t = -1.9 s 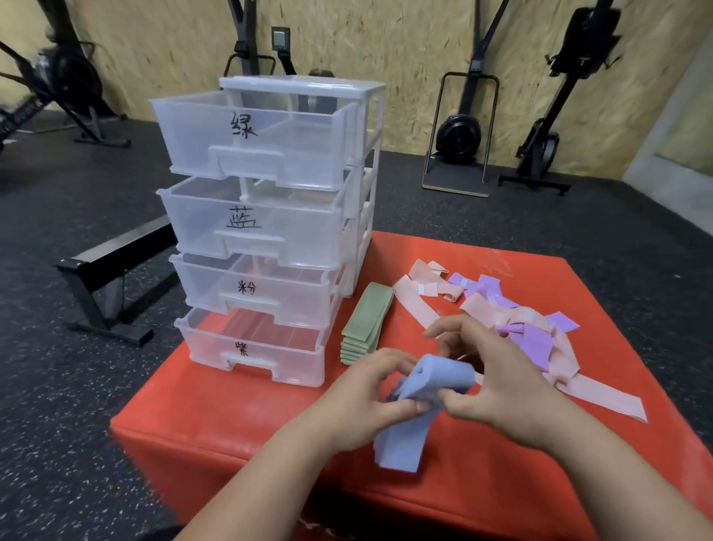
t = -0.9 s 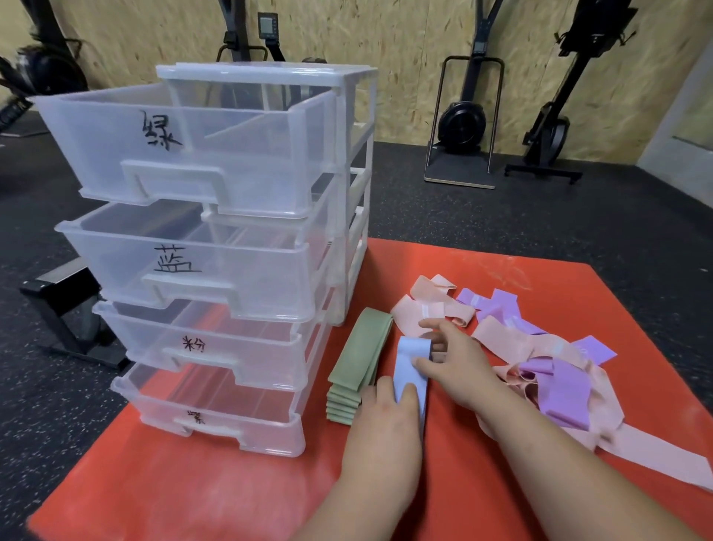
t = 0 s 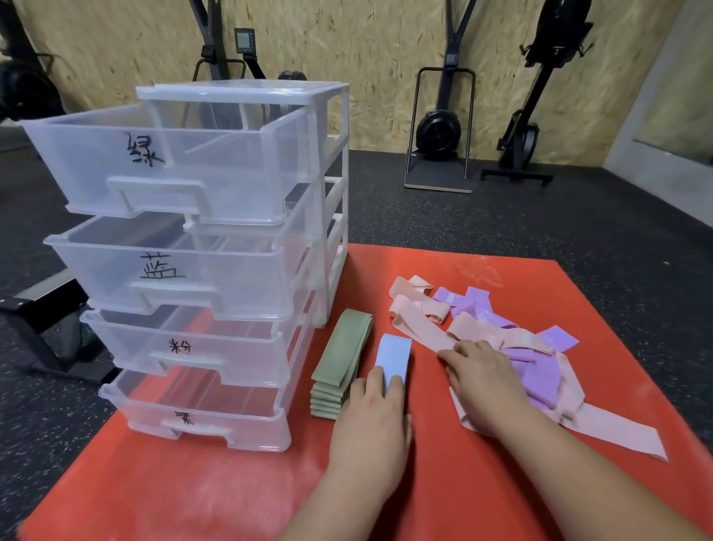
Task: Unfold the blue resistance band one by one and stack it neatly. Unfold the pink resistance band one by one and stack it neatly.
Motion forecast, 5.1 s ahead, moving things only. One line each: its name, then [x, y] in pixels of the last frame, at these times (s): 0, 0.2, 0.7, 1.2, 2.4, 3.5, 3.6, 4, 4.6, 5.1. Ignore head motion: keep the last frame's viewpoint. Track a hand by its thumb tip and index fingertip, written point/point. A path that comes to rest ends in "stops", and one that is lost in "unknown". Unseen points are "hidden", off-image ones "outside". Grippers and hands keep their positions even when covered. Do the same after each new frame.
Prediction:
stack of blue resistance bands: [391, 366] [391, 365] [393, 360] [389, 385] stops
pink resistance band: [424, 328] [424, 328] [459, 347] [586, 407] outside [579, 537] [568, 528] outside [542, 529] [530, 535]
left hand: [409, 409]/[398, 383] [410, 414]/[397, 391] [422, 420]/[410, 395] [484, 485]/[480, 439] [613, 473]/[611, 466] [491, 403]/[489, 398] [444, 395]/[444, 390] [424, 491]/[421, 487] [419, 472]/[409, 488] [446, 456]/[444, 450]
right hand: [453, 389]/[446, 364] [452, 367]/[446, 359] [477, 346]/[483, 337] [614, 408]/[623, 383] [696, 461]/[672, 461] outside outside outside/[642, 539] outside/[668, 532] [604, 493]/[603, 471]

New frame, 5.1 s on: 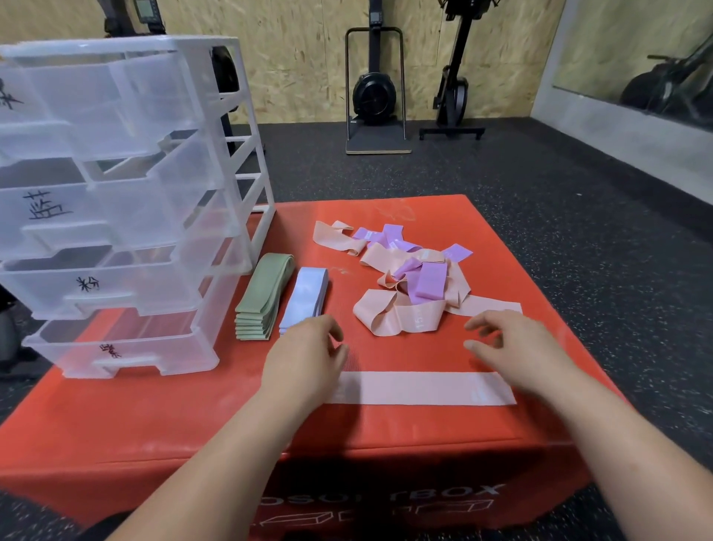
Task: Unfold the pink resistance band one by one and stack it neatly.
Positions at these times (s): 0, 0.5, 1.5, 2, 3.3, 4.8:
pink resistance band: [398, 313] [396, 306] [417, 292] [439, 342] [450, 344] [437, 351]
left hand: [343, 341]/[340, 336] [380, 310]/[383, 303] [349, 281]/[355, 274] [364, 327]/[369, 329] [362, 319]/[366, 315] [341, 330]/[339, 328]
right hand: [465, 345]/[465, 331] [400, 330]/[396, 313] [464, 319]/[451, 292] [491, 359]/[485, 323] [533, 358]/[518, 349] [528, 357]/[529, 342]

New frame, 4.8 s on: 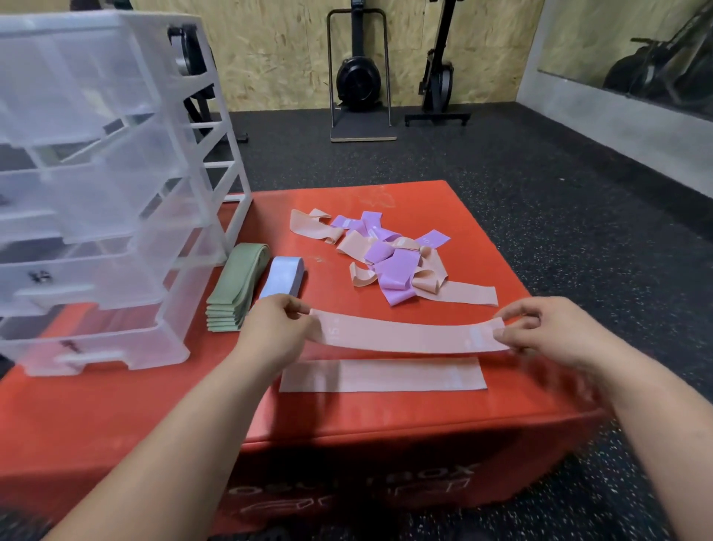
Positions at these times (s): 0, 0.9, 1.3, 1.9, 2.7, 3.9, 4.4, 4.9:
pink resistance band: [407, 336] [382, 373] [386, 373] stops
pink resistance band: [457, 292] [457, 292] [457, 292] [450, 289] [384, 292] [407, 303] [421, 266] [403, 304]
left hand: [312, 317]/[311, 316] [296, 391]/[306, 350] [317, 375]/[318, 335] [373, 327]/[379, 306] [361, 303]/[369, 294] [389, 276]/[386, 257] [379, 296]/[379, 295] [337, 326]/[341, 305]
right hand: [497, 339]/[498, 325] [477, 397]/[460, 357] [461, 371]/[454, 341] [466, 297]/[475, 286] [425, 296]/[407, 276] [402, 261]/[399, 252] [481, 226]/[484, 215] [492, 278]/[491, 265]

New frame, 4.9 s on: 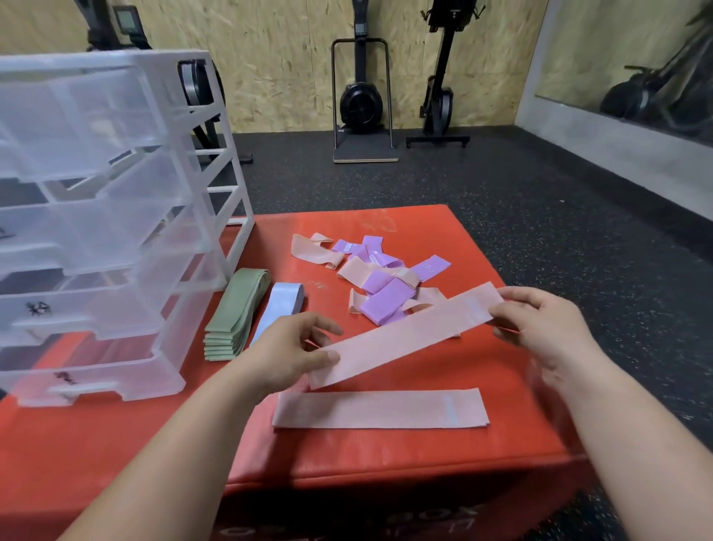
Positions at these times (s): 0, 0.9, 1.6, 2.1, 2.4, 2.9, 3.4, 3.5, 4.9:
pink resistance band: [403, 336] [378, 420] [381, 418] [380, 419] [379, 416] [383, 402] stops
pink resistance band: [430, 299] [430, 299] [430, 299] [430, 299] [430, 299] [430, 299] [449, 272] [452, 288] [420, 339]
left hand: [336, 357]/[340, 335] [285, 396]/[296, 371] [293, 431]/[304, 371] [287, 427]/[303, 379] [293, 426]/[308, 373] [338, 380]/[349, 353] [357, 348]/[364, 329] [363, 347]/[370, 328] [412, 323]/[412, 298]
right hand: [493, 309]/[492, 296] [476, 414]/[481, 387] [482, 438]/[462, 391] [482, 436]/[461, 394] [479, 436]/[460, 389] [445, 361]/[439, 331] [476, 269]/[473, 256] [481, 284]/[473, 267] [419, 293]/[415, 284]

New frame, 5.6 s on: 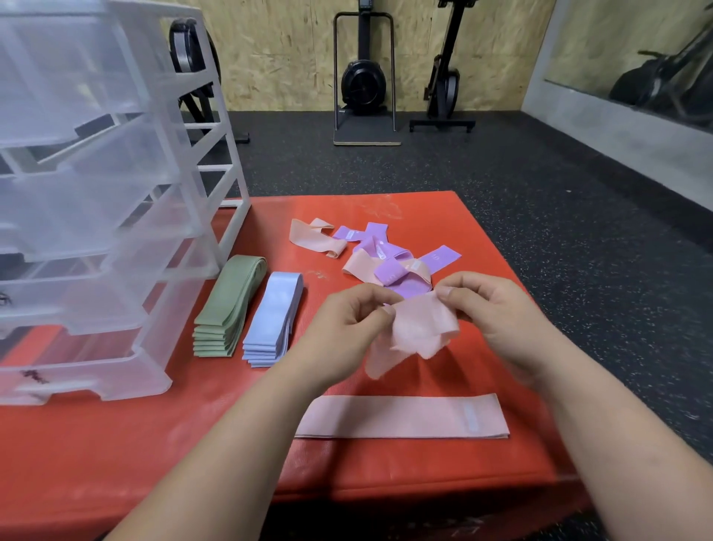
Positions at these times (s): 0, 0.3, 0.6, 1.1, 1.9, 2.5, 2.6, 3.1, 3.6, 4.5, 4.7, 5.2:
pink resistance band: [414, 329] [410, 318] [417, 327] [405, 326] [389, 313] [396, 288] [416, 288] [428, 323] [409, 354] [402, 375] [392, 406] [391, 415]
left hand: [388, 309]/[405, 308] [375, 297]/[386, 280] [407, 303]/[409, 288] [385, 293]/[395, 281] [385, 284]/[381, 282] [323, 250]/[323, 245] [326, 249]/[327, 245] [340, 316]/[333, 302] [326, 325]/[332, 318] [289, 360]/[286, 363] [282, 380]/[280, 376] [293, 393]/[294, 366]
right hand: [441, 292]/[433, 303] [452, 286]/[434, 273] [438, 293]/[421, 280] [397, 328]/[398, 297] [383, 327]/[387, 288] [480, 291]/[462, 275] [503, 280]/[481, 253] [516, 323]/[483, 293] [483, 364]/[481, 338] [507, 374]/[514, 353] [498, 396]/[505, 375] [490, 412]/[494, 383]

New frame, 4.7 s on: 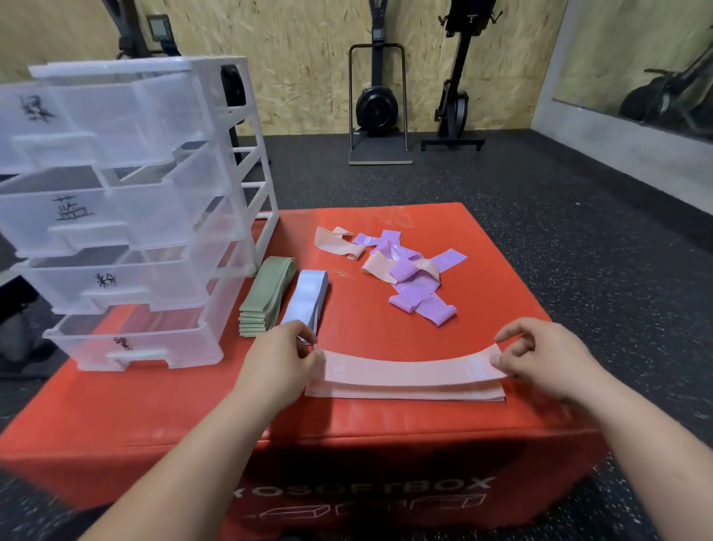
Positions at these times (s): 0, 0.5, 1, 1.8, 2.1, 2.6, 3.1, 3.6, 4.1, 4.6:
pink resistance band: [382, 265] [382, 265] [382, 265] [382, 265] [382, 265] [423, 246] [443, 280] [433, 283] [435, 293] [436, 298]
left hand: [315, 350]/[314, 346] [324, 361]/[324, 340] [332, 392]/[344, 351] [389, 338]/[391, 313] [393, 325]/[395, 303] [392, 322]/[393, 303] [405, 291]/[407, 276] [419, 290]/[421, 279] [409, 317]/[406, 307] [367, 307]/[366, 302]
right hand: [494, 364]/[500, 346] [488, 378]/[491, 353] [493, 407]/[469, 368] [423, 292]/[429, 269] [417, 286]/[427, 268] [460, 242]/[449, 229] [466, 268]/[482, 255] [439, 300]/[439, 255] [458, 272]/[460, 257] [503, 280]/[512, 272]

